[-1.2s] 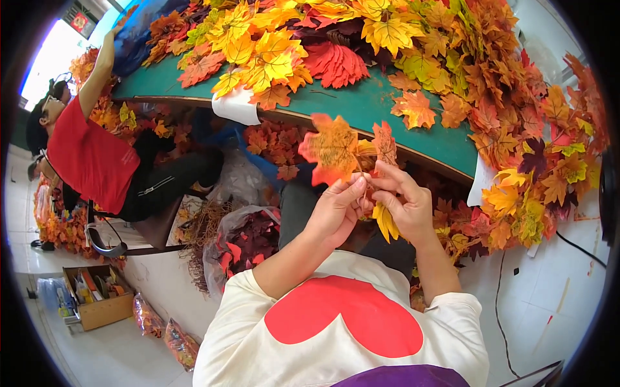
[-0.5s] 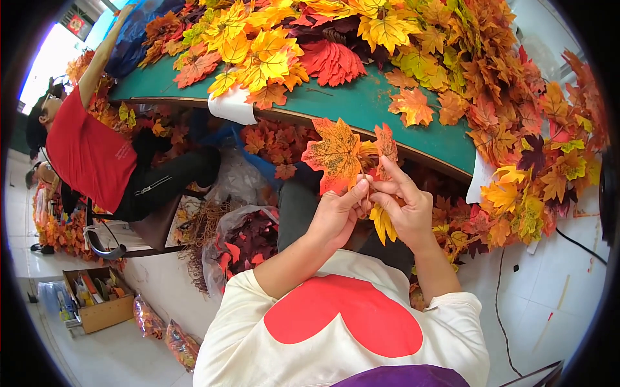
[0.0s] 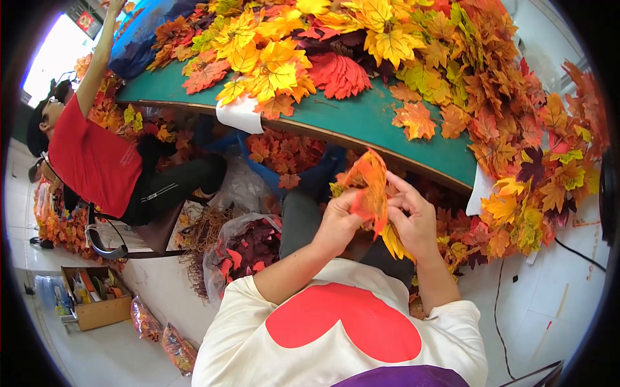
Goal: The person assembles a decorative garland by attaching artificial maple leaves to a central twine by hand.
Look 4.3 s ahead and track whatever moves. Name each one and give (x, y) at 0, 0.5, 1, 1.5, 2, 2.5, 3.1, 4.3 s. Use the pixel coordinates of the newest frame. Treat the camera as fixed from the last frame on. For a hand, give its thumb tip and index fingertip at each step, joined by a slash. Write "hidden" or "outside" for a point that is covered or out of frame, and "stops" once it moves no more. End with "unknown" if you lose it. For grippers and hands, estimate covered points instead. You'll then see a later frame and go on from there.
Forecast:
artificial maple leaf sprig: (373, 195) (366, 198) (375, 203) (367, 195) (376, 185) (372, 182) (353, 177) (366, 192)
left hand: (369, 208)/(376, 197) (371, 202)/(375, 198) (374, 210)/(378, 211) (367, 201)/(372, 201) (363, 197)/(372, 192) (370, 226)/(377, 207) (363, 197)/(363, 187) (356, 193)/(354, 188)
right hand: (385, 209)/(389, 173) (381, 214)/(386, 177) (381, 215)/(383, 184) (378, 209)/(384, 177) (383, 192)/(385, 164) (387, 184)/(383, 177) (365, 195)/(359, 171) (492, 136)/(492, 130)

